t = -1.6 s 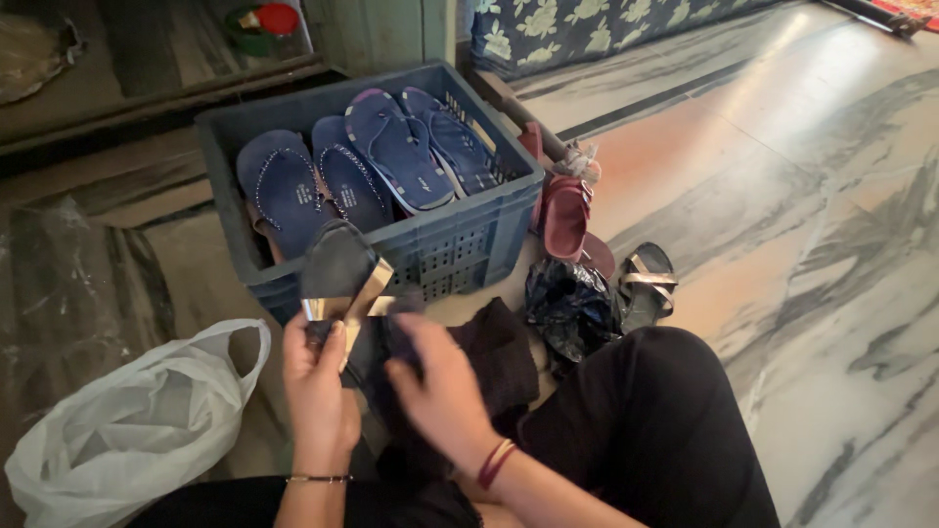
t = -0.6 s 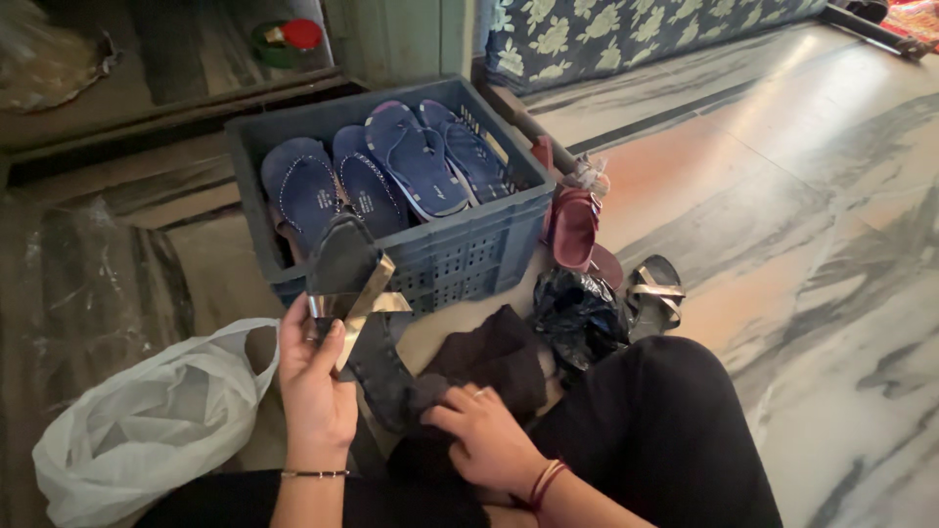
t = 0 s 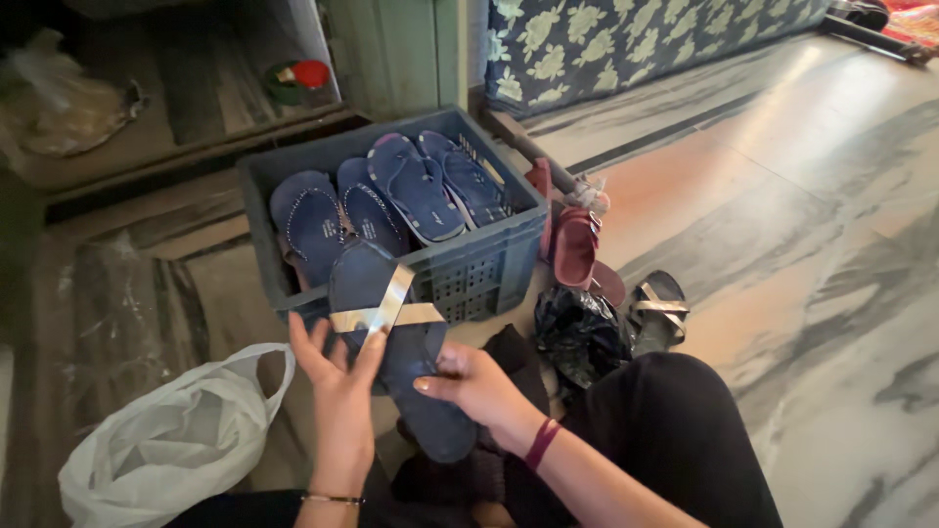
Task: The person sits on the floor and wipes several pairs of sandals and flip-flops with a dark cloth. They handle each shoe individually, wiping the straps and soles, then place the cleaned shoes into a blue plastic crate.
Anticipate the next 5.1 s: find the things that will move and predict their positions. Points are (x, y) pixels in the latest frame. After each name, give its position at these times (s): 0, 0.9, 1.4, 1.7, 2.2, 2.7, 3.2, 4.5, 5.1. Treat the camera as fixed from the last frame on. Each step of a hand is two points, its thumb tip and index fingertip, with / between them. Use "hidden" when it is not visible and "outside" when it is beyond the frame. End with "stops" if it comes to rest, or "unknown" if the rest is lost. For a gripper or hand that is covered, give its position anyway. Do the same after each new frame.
black sandal with gold cross straps: (402, 345) (443, 116) (364, 130) (325, 202) (322, 218) (315, 216) (327, 220) stops
dark cloth: (502, 384) (502, 384) (502, 384) (502, 384) (502, 384) (502, 384) (502, 384) (511, 362) (576, 326)
left hand: (374, 339)/(304, 309) (423, 114)/(397, 95) (362, 106)/(343, 97) (308, 173)/(312, 161) (296, 211)/(298, 177) (281, 249)/(279, 198) (383, 297)/(351, 261) (503, 312)/(505, 293) (619, 249)/(606, 249)
right hand: (417, 387)/(406, 362) (471, 160)/(485, 144) (381, 162)/(384, 150) (335, 220)/(343, 218) (331, 227)/(352, 204) (348, 249)/(345, 202) (411, 302)/(385, 256) (533, 308)/(532, 289) (598, 280)/(604, 267)

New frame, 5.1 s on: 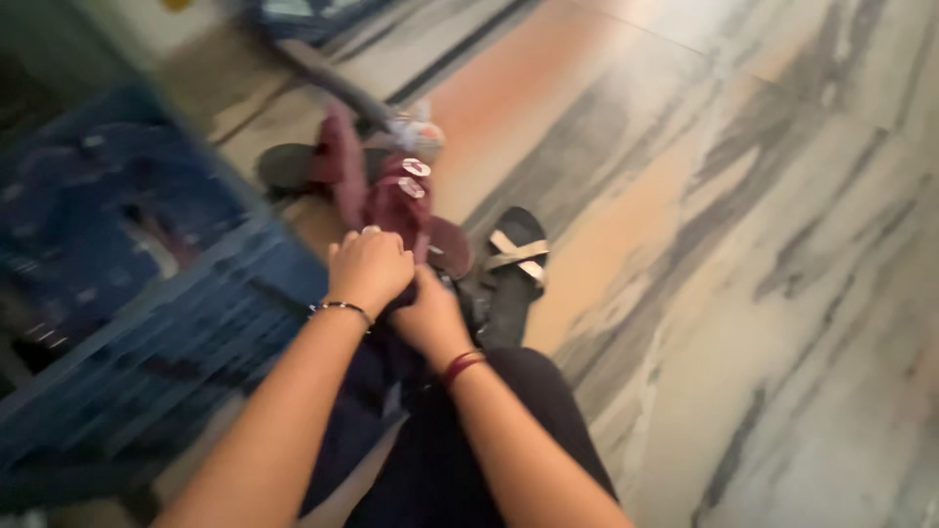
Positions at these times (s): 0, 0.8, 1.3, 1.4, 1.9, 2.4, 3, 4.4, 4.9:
black sandal with gold cross straps: (512, 279) (499, 289) (501, 298) (505, 297) (512, 293) (465, 196) outside (152, 527) outside
dark cloth: (379, 367) (450, 295) (463, 305) (461, 303) (466, 304) (402, 326) (295, 405) (92, 457) (65, 476)
left hand: (406, 255)/(395, 255) (481, 255)/(465, 241) (486, 266)/(476, 257) (487, 256)/(489, 256) (496, 252)/(496, 239) (431, 200)/(432, 183) (38, 415)/outside (90, 512)/(102, 491) outside/(54, 521)
right hand: (393, 300)/(403, 275) (472, 287)/(484, 283) (458, 282)/(476, 285) (460, 279)/(479, 283) (472, 282)/(491, 290) (431, 273)/(444, 273) (263, 404)/(292, 372) outside outside

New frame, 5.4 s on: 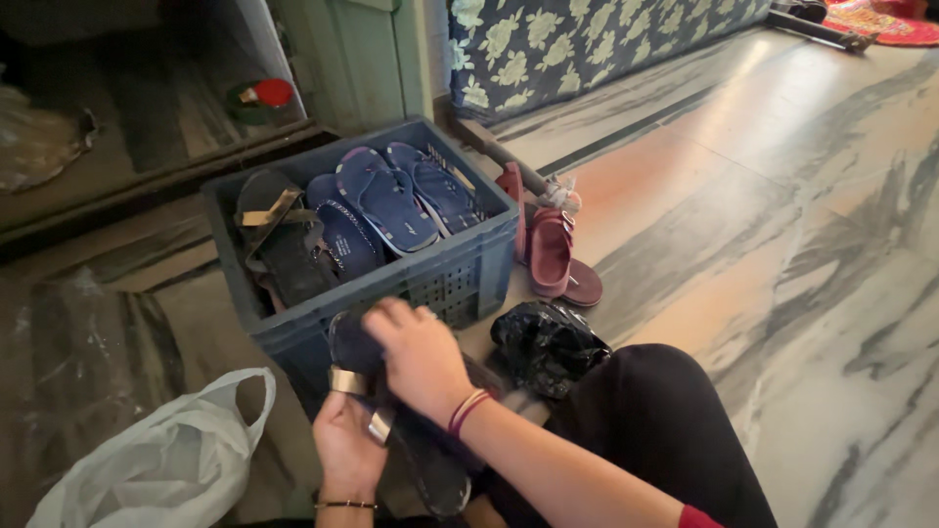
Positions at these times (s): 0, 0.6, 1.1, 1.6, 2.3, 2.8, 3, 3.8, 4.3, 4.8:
black sandal with gold cross straps: (393, 411) (425, 381) (443, 357) (443, 362) (433, 334) (413, 341) (423, 359) (428, 381) (427, 406) (424, 412)
dark cloth: (384, 349) (448, 313) (461, 307) (511, 379) (480, 383) (456, 396) (469, 392) (460, 368) (482, 395) (469, 388)
left hand: (345, 384)/(364, 356) (380, 350)/(391, 316) (414, 324)/(415, 285) (393, 313)/(398, 282) (452, 311)/(430, 293) (367, 314)/(412, 302) (388, 319)/(419, 306) (394, 340)/(421, 330) (399, 349)/(427, 357) (378, 347)/(435, 357)
right hand: (391, 356)/(370, 322) (452, 323)/(450, 280) (466, 320)/(472, 282) (478, 320)/(465, 288) (480, 294)/(459, 290) (423, 382)/(432, 340) (438, 322)/(457, 293) (440, 360)/(455, 325) (443, 320)/(452, 291) (461, 313)/(492, 296)

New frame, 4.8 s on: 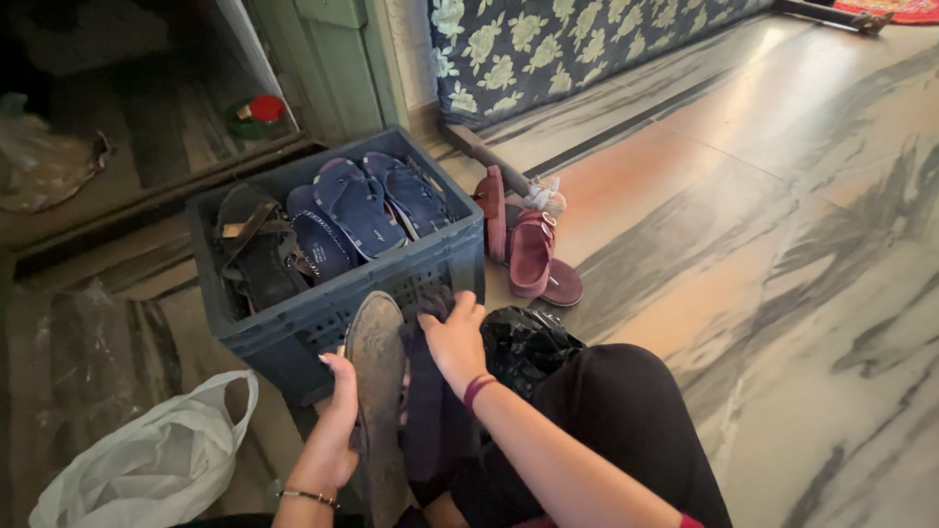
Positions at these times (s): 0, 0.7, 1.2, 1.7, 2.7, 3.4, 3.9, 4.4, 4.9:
black sandal with gold cross straps: (379, 408) (382, 417) (379, 417) (391, 407) (365, 371) (394, 375) (395, 363) (385, 376) (380, 383)
dark cloth: (430, 384) (432, 407) (425, 423) (427, 413) (416, 414) (445, 401) (426, 394) (443, 391) (439, 404)
left hand: (330, 345)/(395, 354) (329, 352)/(390, 360) (321, 351)/(382, 350) (337, 342)/(392, 343) (318, 339)/(358, 321) (384, 370)/(384, 361) (379, 362)/(384, 348) (366, 369)/(370, 352) (360, 383)/(360, 361)
right hand: (421, 311)/(454, 294) (396, 330)/(385, 291) (380, 365)/(372, 315) (386, 354)/(387, 308) (373, 379)/(389, 333) (428, 344)/(439, 338) (399, 469)/(389, 412) (448, 383)/(457, 346) (467, 360)/(455, 360)

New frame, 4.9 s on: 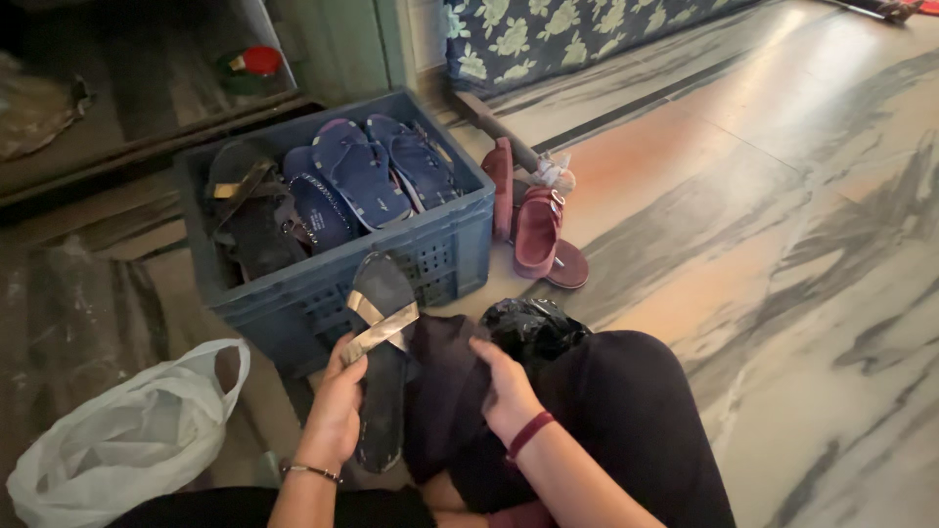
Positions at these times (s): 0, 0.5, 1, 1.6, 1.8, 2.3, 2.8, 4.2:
black sandal with gold cross straps: (381, 359) (364, 373) (367, 372) (354, 378) (342, 371) (357, 394) (339, 393) (351, 398)
dark cloth: (443, 384) (411, 340) (412, 329) (409, 323) (393, 323) (413, 330) (392, 340) (374, 335)
left hand: (361, 359)/(361, 336) (349, 363)/(352, 333) (324, 352)/(351, 340) (320, 350)/(351, 337) (295, 352)/(337, 339) (326, 358)/(370, 349) (296, 371)/(335, 356) (307, 353)/(344, 342)
right hand: (474, 341)/(461, 340) (362, 417)/(371, 336) (400, 336)/(417, 304) (369, 348)/(360, 317) (347, 368)/(337, 346) (365, 333)/(367, 303) (350, 390)/(344, 354) (387, 360)/(367, 333)

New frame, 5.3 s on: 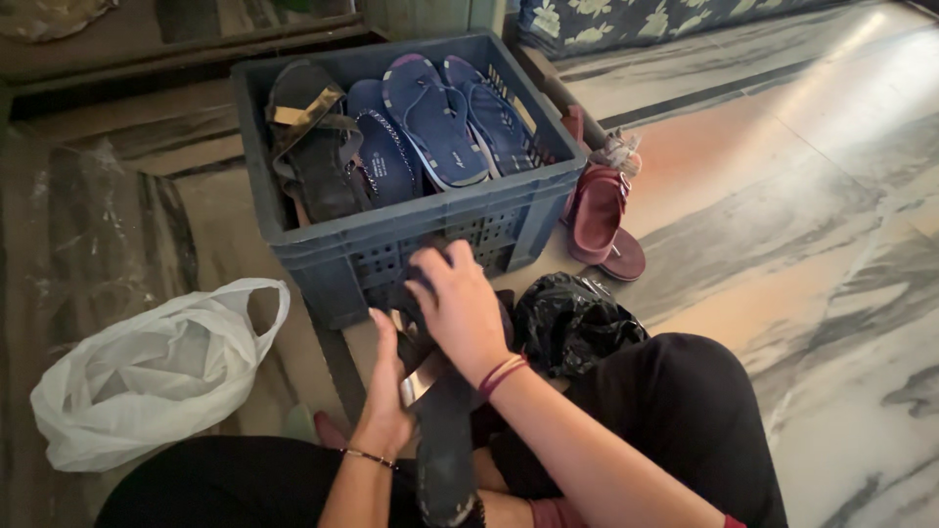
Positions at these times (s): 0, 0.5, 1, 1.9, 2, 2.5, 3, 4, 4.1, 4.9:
black sandal with gold cross straps: (439, 393) (430, 396) (431, 390) (431, 397) (433, 399) (411, 374) (380, 348) (351, 322) (348, 319) (409, 264)
dark cloth: (448, 293) (433, 285) (444, 292) (438, 296) (434, 294) (484, 321) (461, 325) (475, 341) (477, 343) (524, 416)
left hand: (371, 314)/(438, 320) (374, 313)/(425, 313) (383, 310)/(419, 304) (379, 314)/(410, 306) (380, 314)/(417, 301) (356, 308)/(408, 299) (309, 315)/(362, 291) (262, 315)/(328, 263) (257, 314)/(331, 258) (333, 234)/(369, 200)
right hand: (412, 284)/(417, 263) (406, 277)/(425, 249) (426, 283)/(442, 252) (403, 285)/(412, 272) (396, 286)/(405, 273) (478, 287)/(484, 277) (404, 337)/(396, 319) (429, 397)/(420, 377) (433, 385)/(428, 367) (468, 296)/(467, 260)

